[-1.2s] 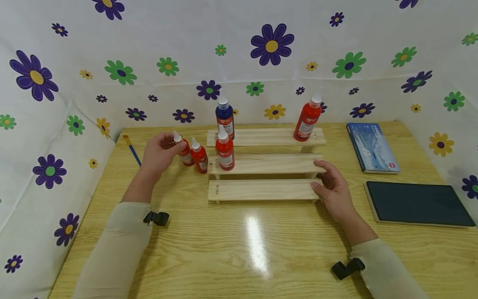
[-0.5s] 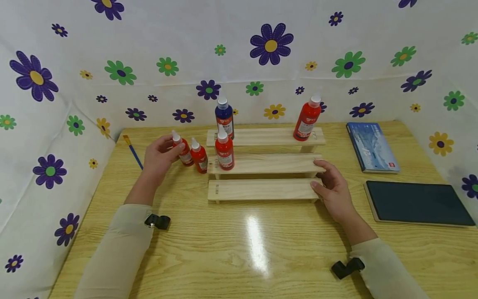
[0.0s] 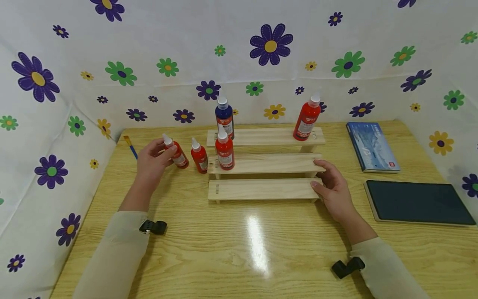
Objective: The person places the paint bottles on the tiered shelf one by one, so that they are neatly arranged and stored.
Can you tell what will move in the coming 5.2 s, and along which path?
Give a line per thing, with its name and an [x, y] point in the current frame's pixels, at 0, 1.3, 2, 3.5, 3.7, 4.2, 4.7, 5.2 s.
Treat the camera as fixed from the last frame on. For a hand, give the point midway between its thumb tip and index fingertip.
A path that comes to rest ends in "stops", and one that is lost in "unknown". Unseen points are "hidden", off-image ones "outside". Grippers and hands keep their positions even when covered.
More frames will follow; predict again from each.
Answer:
medium red paint bottle with white nozzle: [176, 154] [178, 176] [206, 180] [278, 160] [285, 154] [298, 149] [305, 148] [306, 148]
left hand: [177, 143] [177, 165] [202, 170] [281, 150] [290, 144] [306, 138] [314, 137] [312, 138]

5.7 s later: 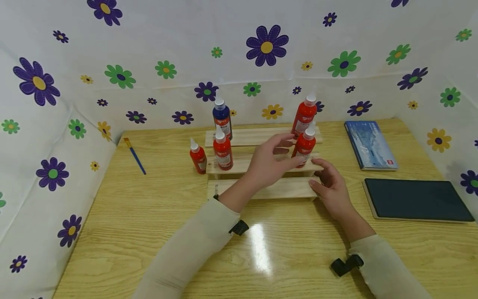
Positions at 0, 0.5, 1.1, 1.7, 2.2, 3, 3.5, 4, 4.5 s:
left hand: [299, 146] [291, 161] [269, 179] [232, 180] [201, 166] [200, 150] [200, 148] [201, 147] [194, 148]

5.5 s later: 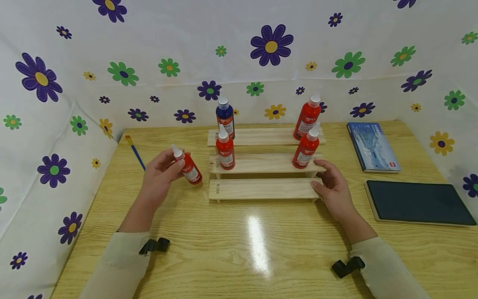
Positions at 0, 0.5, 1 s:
small red paint bottle with white nozzle: [188, 167] [194, 170] [207, 175]
left hand: [187, 156] [193, 160] [205, 163]

